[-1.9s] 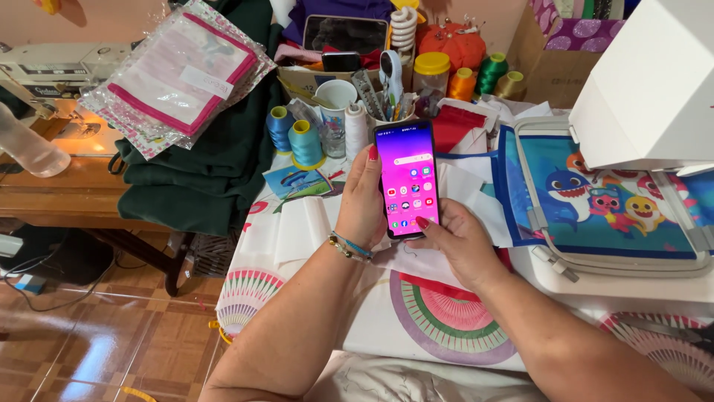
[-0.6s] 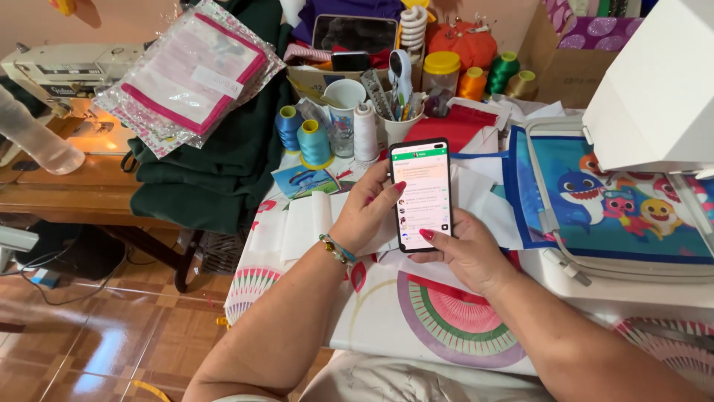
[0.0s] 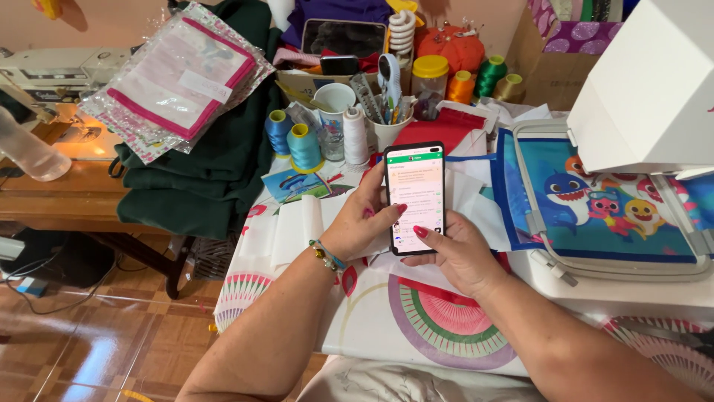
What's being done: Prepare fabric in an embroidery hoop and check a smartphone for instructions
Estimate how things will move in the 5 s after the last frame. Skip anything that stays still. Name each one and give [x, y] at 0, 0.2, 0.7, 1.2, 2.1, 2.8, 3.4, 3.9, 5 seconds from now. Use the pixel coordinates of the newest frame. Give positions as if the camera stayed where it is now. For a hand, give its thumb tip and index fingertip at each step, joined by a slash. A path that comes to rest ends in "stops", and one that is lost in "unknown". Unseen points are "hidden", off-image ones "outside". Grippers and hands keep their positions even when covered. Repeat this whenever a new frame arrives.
left hand: [407, 206]/[403, 150] [408, 206]/[404, 148] [409, 208]/[404, 149] [409, 206]/[404, 147] [385, 188]/[388, 150] [404, 197]/[407, 148] [402, 200]/[405, 149] [401, 203]/[405, 152] [405, 206]/[409, 150]
right hand: [413, 226]/[415, 221] [418, 221]/[416, 220] [423, 215]/[418, 218] [440, 203]/[421, 211] [409, 251]/[409, 219] [427, 215]/[419, 217] [421, 221]/[416, 218] [415, 230]/[417, 219] [416, 224]/[416, 218]

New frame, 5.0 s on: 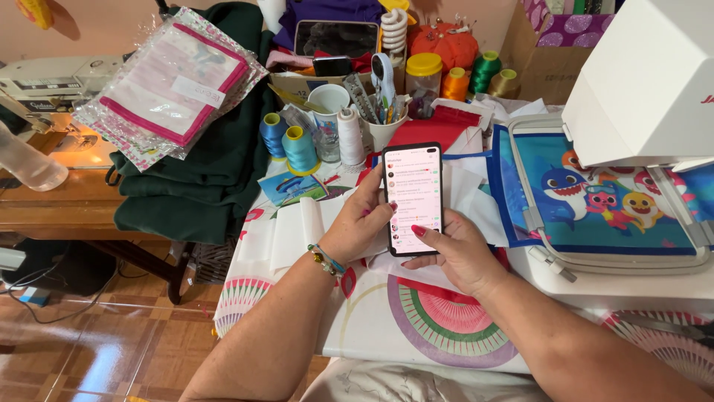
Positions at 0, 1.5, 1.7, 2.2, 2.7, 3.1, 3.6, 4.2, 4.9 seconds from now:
right hand: [411, 224]/[412, 219] [417, 217]/[413, 219] [412, 224]/[412, 219] [413, 221]/[413, 219] [413, 217]/[412, 217] [415, 217]/[413, 217] [410, 224]/[412, 218] [412, 222]/[413, 219] [418, 211]/[412, 216]

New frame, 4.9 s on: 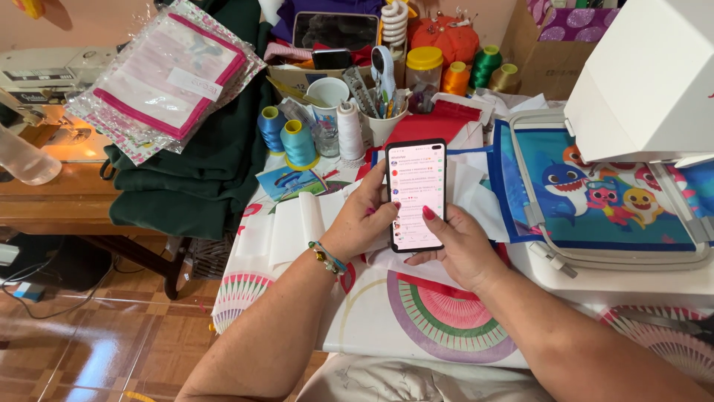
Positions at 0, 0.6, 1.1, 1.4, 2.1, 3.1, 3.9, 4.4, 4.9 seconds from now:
right hand: [419, 208]/[413, 212] [420, 208]/[412, 214] [419, 212]/[412, 213] [410, 230]/[412, 214] [410, 224]/[412, 214] [414, 216]/[412, 214] [412, 219]/[413, 214] [419, 210]/[413, 213] [416, 213]/[413, 213]

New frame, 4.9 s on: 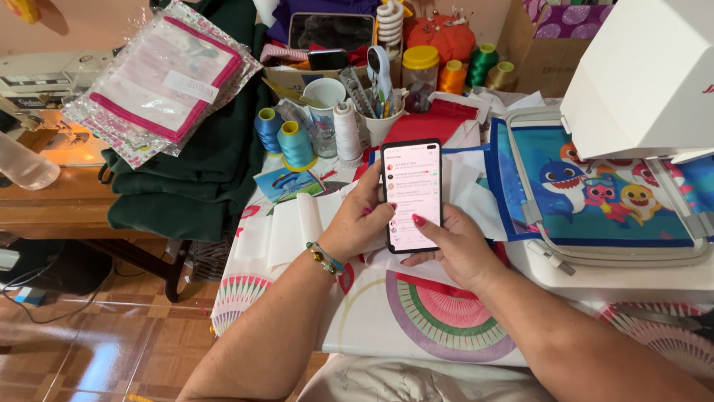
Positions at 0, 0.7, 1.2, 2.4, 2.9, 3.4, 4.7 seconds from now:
right hand: [413, 212]/[409, 213] [408, 221]/[410, 212] [407, 220]/[409, 213] [407, 219]/[409, 212] [406, 221]/[409, 212] [405, 222]/[409, 211] [428, 216]/[413, 213]

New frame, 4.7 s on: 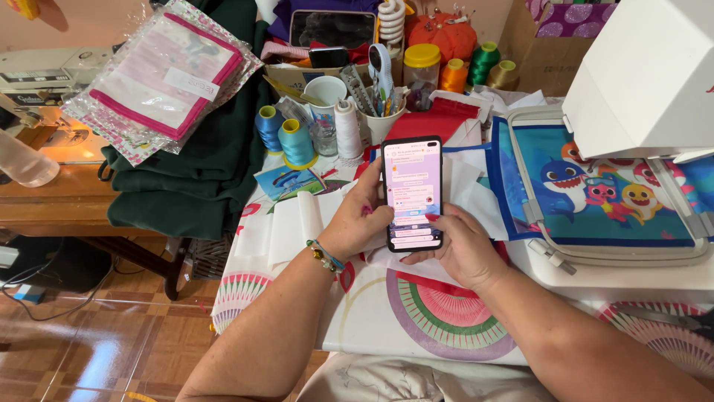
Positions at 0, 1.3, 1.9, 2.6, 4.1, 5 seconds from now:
right hand: [430, 215]/[415, 211] [430, 210]/[417, 210] [430, 221]/[417, 214] [429, 220]/[417, 215] [420, 226]/[411, 214] [419, 225]/[412, 213]

